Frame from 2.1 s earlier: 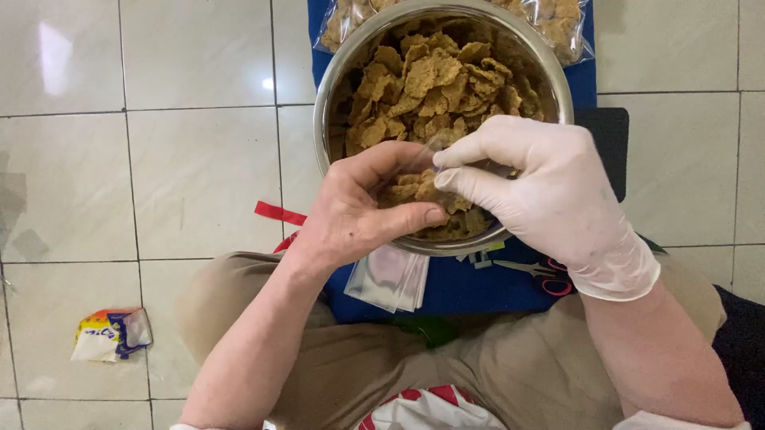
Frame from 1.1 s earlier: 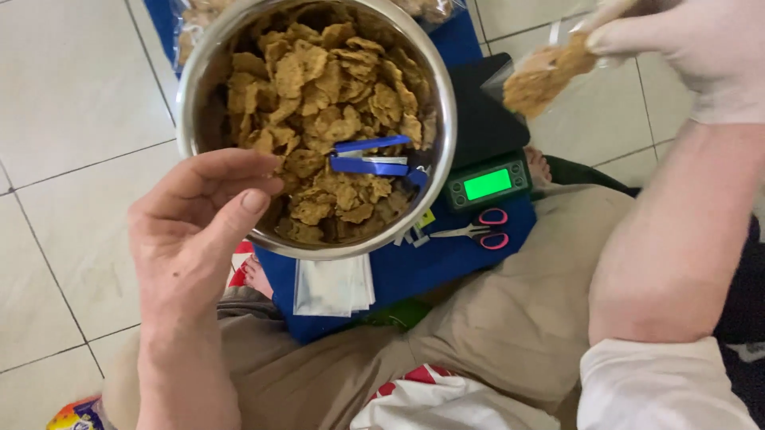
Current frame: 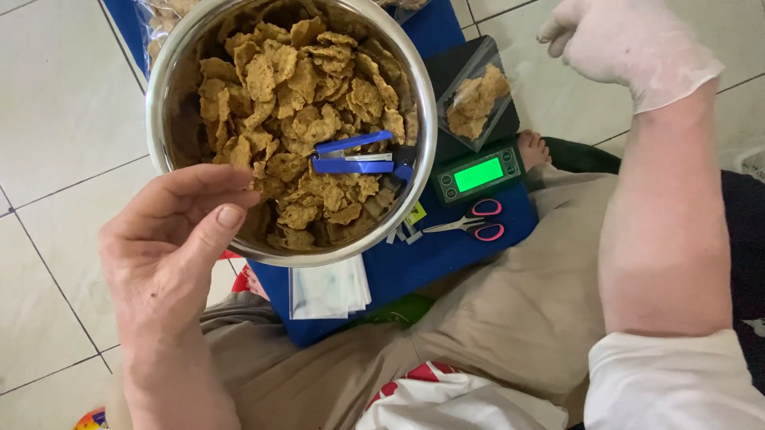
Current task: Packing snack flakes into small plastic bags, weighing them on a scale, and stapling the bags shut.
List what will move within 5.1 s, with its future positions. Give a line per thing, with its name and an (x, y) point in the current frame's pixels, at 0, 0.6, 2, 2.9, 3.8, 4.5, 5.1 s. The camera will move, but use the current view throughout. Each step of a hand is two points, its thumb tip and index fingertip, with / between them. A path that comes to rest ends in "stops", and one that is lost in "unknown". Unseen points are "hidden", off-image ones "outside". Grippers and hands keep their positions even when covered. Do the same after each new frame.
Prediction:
small clear bag of flakes: (476, 100) (476, 100) (366, 194) (321, 202) (341, 199) (337, 208) (335, 208)
left hand: (238, 216)/(224, 172) (239, 217)/(224, 174) (346, 257)/(329, 182) (198, 232)/(185, 216) (254, 209)/(254, 193) (238, 211)/(245, 193) (233, 215)/(234, 205)
right hand: (567, 52)/(551, 37) (583, 34)/(568, 23) (349, 208)/(329, 211) (235, 227)/(205, 204) (277, 207)/(248, 174) (304, 196)/(281, 178) (290, 197)/(264, 189)

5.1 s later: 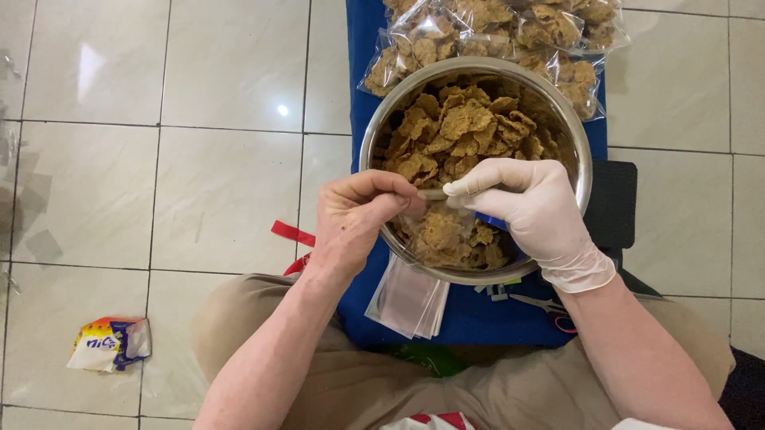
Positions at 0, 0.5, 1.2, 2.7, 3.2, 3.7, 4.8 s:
blue stapler: (490, 220) (490, 220) (490, 220) (490, 220) (490, 220) (490, 220) (522, 152)
left hand: (405, 196)/(414, 190) (410, 199)/(412, 188) (403, 185)/(420, 190) (408, 204)/(429, 197) (429, 208)/(439, 194) (429, 200)/(431, 194) (424, 208)/(427, 207)
right hand: (460, 202)/(450, 188) (453, 199)/(453, 179) (453, 194)/(448, 186) (460, 199)/(461, 184) (450, 203)/(446, 191) (469, 206)/(460, 177) (546, 162)/(505, 130)

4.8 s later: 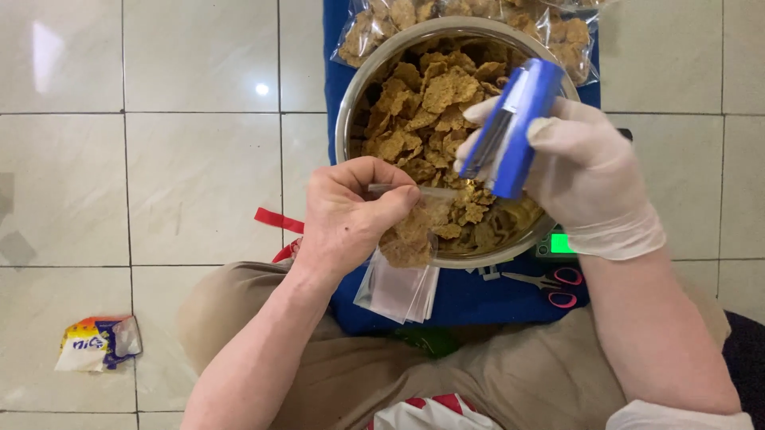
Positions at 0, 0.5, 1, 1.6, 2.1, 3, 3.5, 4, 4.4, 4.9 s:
small clear bag of flakes: (414, 226) (416, 232) (416, 233) (418, 225) (419, 214) (428, 227) (433, 225) (438, 224) (432, 210) (424, 211)
blue stapler: (512, 129) (471, 137) (464, 150) (474, 145) (483, 136) (465, 144) (468, 139) (471, 139) (534, 109) (482, 168)
left hand: (409, 194)/(413, 192) (417, 201)/(420, 199) (420, 201)/(422, 200) (409, 194)/(424, 188) (400, 177)/(404, 175) (420, 190)/(426, 188) (417, 184)/(426, 182) (420, 185)/(427, 183) (403, 171)/(412, 166) (387, 162)/(395, 160)
right hand: (538, 138)/(493, 104) (479, 143)/(451, 111) (456, 178)/(445, 127) (455, 175)/(460, 132) (462, 160)/(467, 127) (453, 168)/(452, 129) (459, 165)/(456, 122) (451, 168)/(459, 128) (513, 144)/(528, 71) (491, 184)/(505, 169)

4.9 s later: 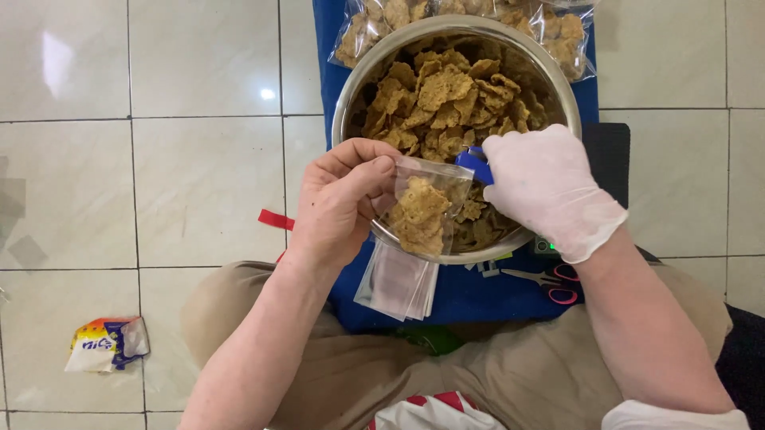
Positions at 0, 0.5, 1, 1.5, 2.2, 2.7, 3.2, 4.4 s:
small clear bag of flakes: (422, 209) (411, 186) (408, 167) (426, 147) outside outside outside hidden
blue stapler: (480, 166) (469, 182) (458, 199) stops
left hand: (385, 160)/(393, 158) (368, 147)/(377, 142) (356, 142)/(360, 133) (394, 149)/(381, 110) (375, 141)/(369, 93) (344, 133)/(333, 107) (314, 160)/(329, 143) (370, 242)/(363, 240)
right hand: (490, 182)/(504, 167) (484, 168)/(502, 163) (440, 192)/(431, 158) (445, 169)/(448, 137) outside (489, 52)/outside (406, 248)/(412, 189) (400, 244)/(406, 193)

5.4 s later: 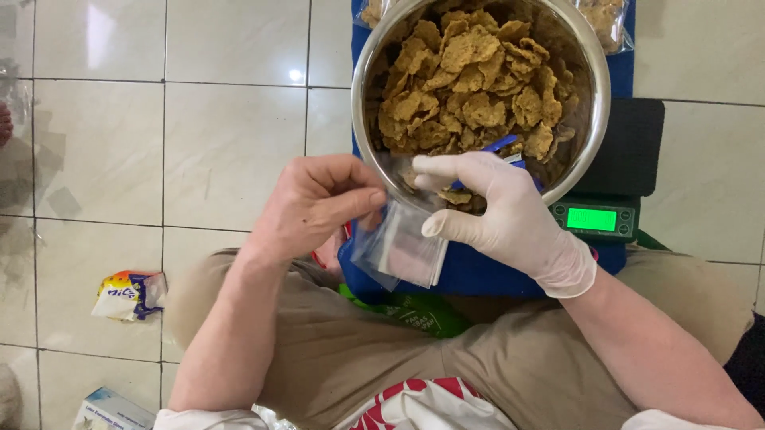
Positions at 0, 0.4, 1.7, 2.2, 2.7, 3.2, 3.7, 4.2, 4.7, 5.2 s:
small clear plastic bag: (400, 197) (426, 198) (476, 160) (458, 156) (388, 135) (381, 123) (397, 125) (429, 137) (450, 153) (437, 161)
golden snack flake: hidden hidden hidden hidden hidden hidden (445, 110) (458, 111) (463, 128) (442, 122)
left hand: (382, 200)/(386, 200) (414, 201)/(421, 166) (470, 163)/(474, 163) (453, 158)/(442, 167) (381, 116)/(378, 131) (377, 110)/(381, 124) (390, 116)/(387, 126) (425, 133)/(420, 133) (457, 168)/(444, 148) (440, 140)/(449, 124)
right hand: (417, 235)/(416, 164) (457, 199)/(448, 190) (458, 187)/(476, 153) (479, 164)/(470, 153) (453, 145)/(450, 132) (434, 155)/(443, 145) (467, 120)/(465, 108) (486, 121)/(493, 118) (488, 141)/(490, 132) (472, 121)/(470, 111)

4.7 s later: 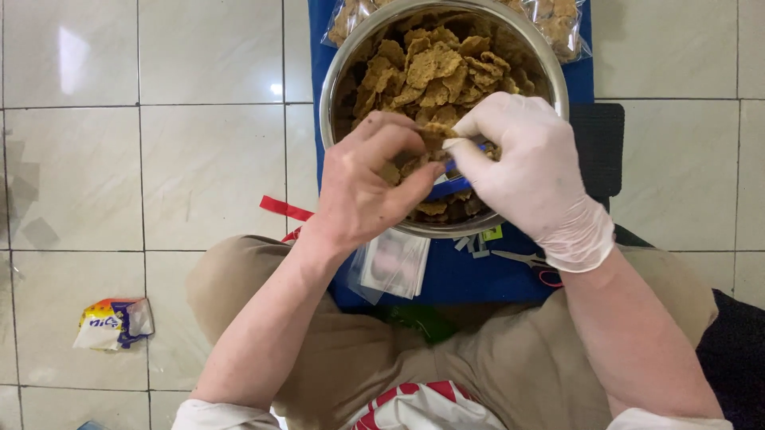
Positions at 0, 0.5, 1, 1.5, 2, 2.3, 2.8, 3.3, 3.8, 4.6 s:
small clear plastic bag: (428, 155) (416, 163) (377, 121) (363, 110) (356, 109) (381, 124) (420, 155) (423, 167) (424, 165) (426, 171)
golden snack flake: (439, 131) (419, 127) (361, 88) (342, 80) (329, 76) (367, 92) (413, 126) hidden hidden hidden
golden snack flake: hidden hidden hidden hidden hidden (431, 103) (454, 104) (439, 129) (437, 122) (426, 149)
left hand: (435, 169)/(422, 151) (417, 143)/(425, 128) (353, 97)/(362, 92) (329, 87)/(340, 81) (314, 84)/(330, 86) (361, 102)/(372, 100) (416, 139)/(422, 129) (425, 148)/(430, 145) (432, 186)/(441, 125) (425, 186)/(433, 165)
right hand: (462, 143)/(463, 134) (446, 125)/(443, 116) (442, 136)/(457, 116) (422, 121)/(431, 124) (414, 137)/(412, 136) (458, 112)/(449, 103) (486, 103)/(479, 87) (471, 130)/(455, 116) (460, 127)/(445, 94) (453, 153)/(433, 121)

